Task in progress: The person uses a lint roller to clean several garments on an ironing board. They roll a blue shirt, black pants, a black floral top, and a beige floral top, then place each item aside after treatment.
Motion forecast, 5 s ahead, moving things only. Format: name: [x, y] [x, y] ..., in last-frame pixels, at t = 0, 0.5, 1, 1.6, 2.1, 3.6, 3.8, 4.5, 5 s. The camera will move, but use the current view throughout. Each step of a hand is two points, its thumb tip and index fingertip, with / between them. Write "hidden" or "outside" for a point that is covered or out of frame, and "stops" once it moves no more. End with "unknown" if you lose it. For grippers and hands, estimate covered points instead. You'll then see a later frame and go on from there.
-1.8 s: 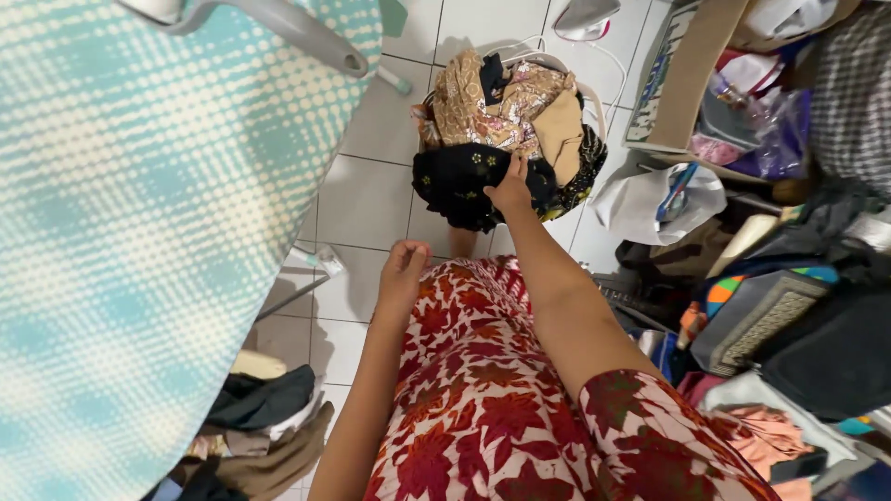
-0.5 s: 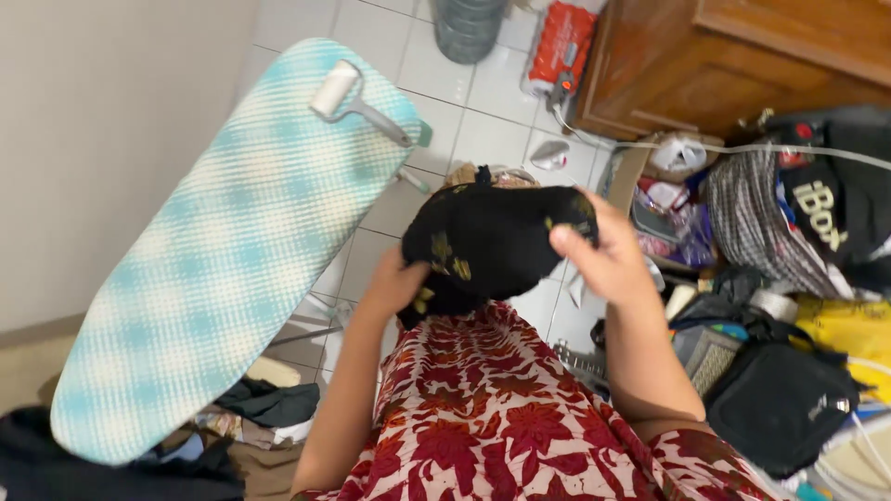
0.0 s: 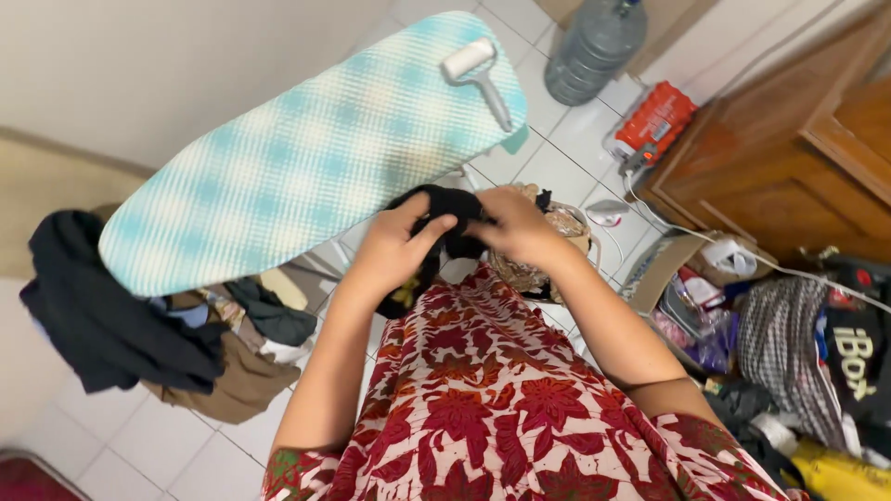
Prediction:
black dress with yellow flowers: [439, 230] [334, 220] [274, 119] [340, 141] [321, 158] [315, 157] [324, 156] [328, 147] [336, 141]
lint roller with gray handle: [479, 77] [479, 77] [479, 77] [479, 77] [468, 80] [335, 134] [383, 145] [386, 162] [319, 209]
left hand: [448, 228]/[437, 215] [178, 277]/[188, 250] [217, 162]/[170, 152] [267, 236]/[265, 238] [259, 274]/[253, 279] [225, 237]/[231, 236] [236, 239]/[242, 241] [247, 228]/[249, 234] [245, 231]/[243, 237]
right hand: [475, 231]/[472, 205] [483, 155]/[468, 152] [388, 76]/[412, 55] [492, 149]/[495, 159] [468, 112]/[480, 85] [371, 141]/[342, 120] [402, 155]/[378, 132] [403, 171]/[382, 151] [357, 205]/[328, 193]

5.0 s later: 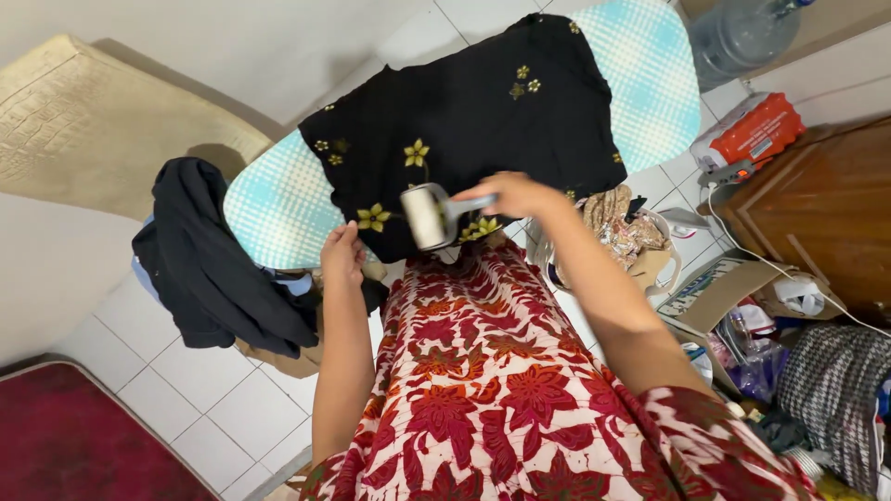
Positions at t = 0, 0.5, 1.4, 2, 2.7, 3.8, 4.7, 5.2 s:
black dress with yellow flowers: [459, 132] [436, 144] [434, 160] [437, 141] [424, 146] [433, 163] [433, 145] [439, 134]
lint roller with gray handle: [443, 213] [548, 155] [578, 91] [398, 190] [502, 109] [328, 157] [499, 152] [388, 202]
left hand: [353, 223]/[350, 229] [350, 232]/[353, 236] [335, 226]/[319, 225] [325, 240]/[325, 239] [307, 207]/[298, 200] [282, 239]/[280, 237] [285, 230]/[293, 228] [302, 228]/[293, 230]
right hand: [489, 216]/[460, 200] [580, 190]/[568, 162] [616, 123]/[589, 98] [453, 193]/[419, 177] [550, 139]/[537, 108] [397, 150]/[360, 142] [564, 162]/[538, 144] [453, 196]/[422, 187]

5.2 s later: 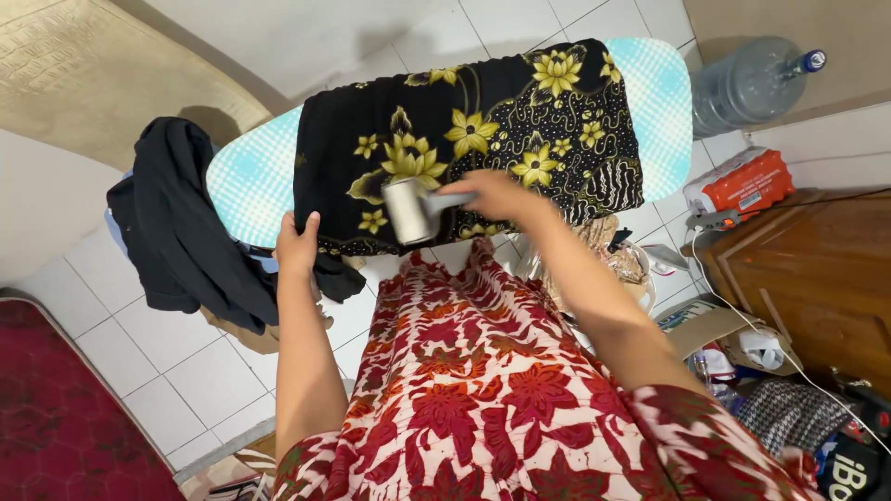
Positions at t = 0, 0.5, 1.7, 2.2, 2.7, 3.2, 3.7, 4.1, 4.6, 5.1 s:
black dress with yellow flowers: [466, 146] [442, 149] [452, 141] [450, 149] [446, 160] [444, 156] [444, 144] [448, 140] [460, 124] [446, 132]
lint roller with gray handle: [422, 207] [562, 159] [366, 192] [471, 194] [570, 151] [573, 111] [640, 89] [558, 134] [296, 199] [613, 122]
left hand: [316, 215]/[305, 216] [296, 180]/[299, 173] [263, 230]/[257, 230] [279, 225]/[270, 226] [304, 177]/[304, 173] [274, 161]/[270, 147] [289, 190]/[260, 188] [269, 218]/[261, 218] [274, 237]/[265, 232] [238, 218]/[234, 205]
right hand: [471, 209]/[443, 196] [602, 189]/[599, 172] [409, 194]/[381, 176] [514, 210]/[493, 187] [601, 182]/[600, 156] [606, 141]/[606, 114] [683, 122]/[681, 87] [600, 147]/[580, 125] [342, 195]/[308, 176] [629, 158]/[638, 120]

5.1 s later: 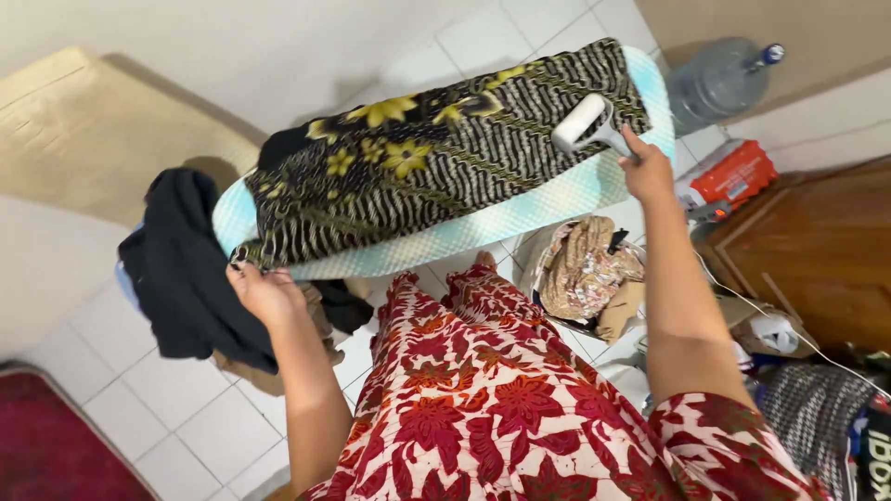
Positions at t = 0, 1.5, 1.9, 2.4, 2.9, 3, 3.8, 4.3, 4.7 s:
black dress with yellow flowers: [439, 156] [413, 171] [425, 142] [481, 142] [474, 127] [458, 136] [418, 11] [430, 181] [424, 181]
lint roller with gray handle: [594, 129] [581, 123] [553, 142] [551, 141] [601, 132] stops
left hand: [246, 260]/[241, 248] [505, 162]/[506, 142] [476, 54]/[501, 63] [452, 56]/[488, 70] [439, 20]/[479, 34] [429, 14]/[463, 29] [115, 87]/[152, 52] [313, 285]/[295, 292] [447, 229]/[442, 203]
right hand: [615, 161]/[618, 125] [574, 186]/[579, 165] [508, 199]/[537, 167] [531, 176]/[532, 166] [483, 194]/[504, 163] [447, 206]/[469, 169] outside [581, 197]/[577, 187] [549, 168]/[556, 178]

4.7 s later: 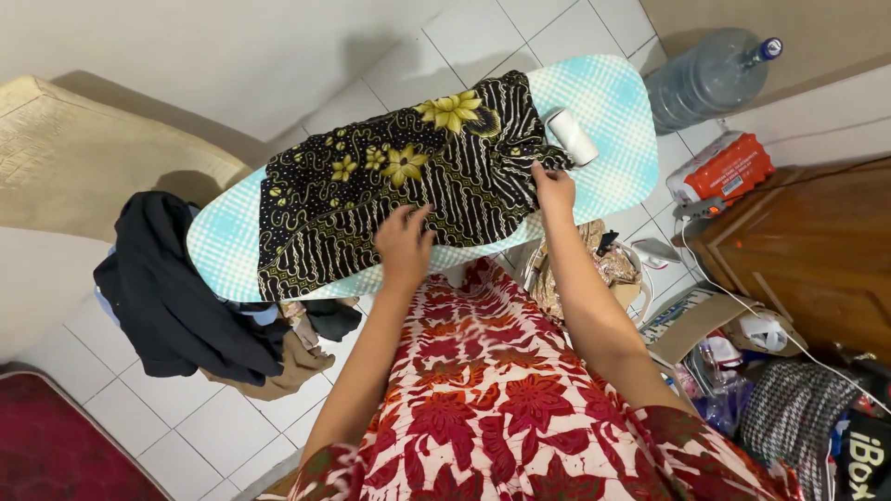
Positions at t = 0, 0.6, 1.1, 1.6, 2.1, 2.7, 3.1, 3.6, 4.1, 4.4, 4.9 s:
black dress with yellow flowers: [406, 184] [384, 198] [406, 199] [419, 200] [414, 195] [426, 181] [440, 185] [445, 176] [449, 181] [460, 174] [441, 188]
lint roller with gray handle: [565, 141] [565, 141] [647, 139] [738, 115] [626, 183] [548, 212] [390, 271] [233, 289] [320, 198] [257, 193] [550, 102]
left hand: [428, 234]/[422, 208] [504, 194]/[502, 181] [568, 216]/[571, 209] [511, 245]/[516, 209] [466, 247]/[471, 240] [289, 266]/[238, 275] [260, 284]/[261, 279] [272, 285]/[262, 286] [272, 279]/[266, 281] [284, 283]/[277, 283] [291, 199]/[270, 203]
right hand: [537, 167]/[544, 177] [522, 175]/[517, 183] [592, 176]/[591, 174] [641, 156]/[653, 158] [602, 198]/[593, 176] [575, 207]/[559, 186] [460, 237]/[439, 223] [337, 256]/[313, 241] [452, 182]/[442, 163] [335, 189]/[317, 177] [596, 147]/[590, 122]

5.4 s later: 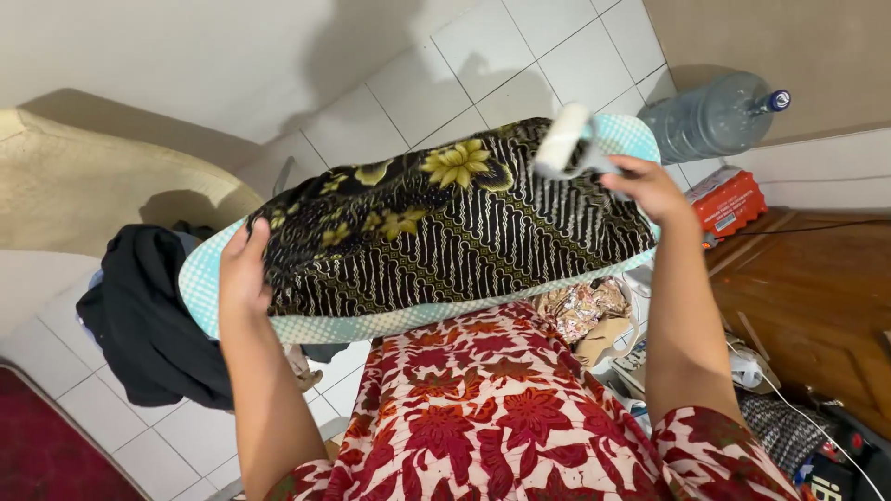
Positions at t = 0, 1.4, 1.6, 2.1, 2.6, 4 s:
black dress with yellow flowers: [445, 225] [450, 217] [455, 212] [464, 209] [431, 221] [460, 206]
lint roller with gray handle: [576, 149] [498, 212] [499, 197] [398, 168] [541, 141] [371, 268]
left hand: [261, 229]/[270, 223] [285, 301]/[288, 302] [288, 299]/[291, 302] [289, 294]/[279, 289] [268, 187]/[263, 197] [283, 293]/[291, 295]
right hand: [605, 186]/[604, 167] [522, 225]/[511, 204] [523, 208]/[510, 188] [430, 175]/[416, 158] [562, 169]/[563, 148] [402, 267]/[382, 252]

